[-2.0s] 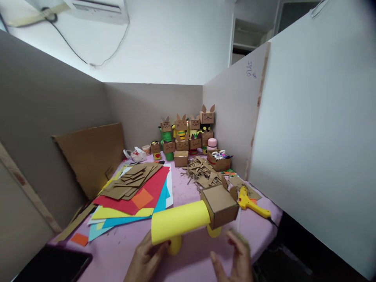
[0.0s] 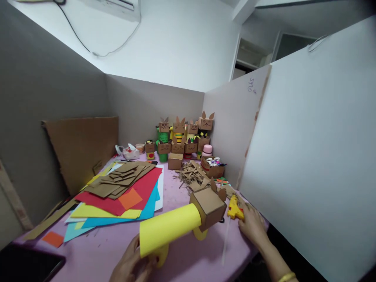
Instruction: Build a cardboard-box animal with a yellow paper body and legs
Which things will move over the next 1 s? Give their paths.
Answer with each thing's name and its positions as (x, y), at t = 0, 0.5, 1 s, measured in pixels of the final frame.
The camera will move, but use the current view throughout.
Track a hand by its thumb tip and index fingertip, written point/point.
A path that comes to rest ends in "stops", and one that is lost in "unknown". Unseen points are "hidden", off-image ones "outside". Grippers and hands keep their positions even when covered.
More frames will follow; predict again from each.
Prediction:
short yellow paper leg tube: (160, 255) (160, 258) (158, 263)
yellow hot glue gun: (235, 209) (243, 208) (260, 212)
left hand: (154, 258)/(160, 243) (148, 257)/(155, 237) (156, 263)/(164, 240)
right hand: (242, 218)/(240, 202) (244, 215)/(245, 205) (259, 218)/(256, 215)

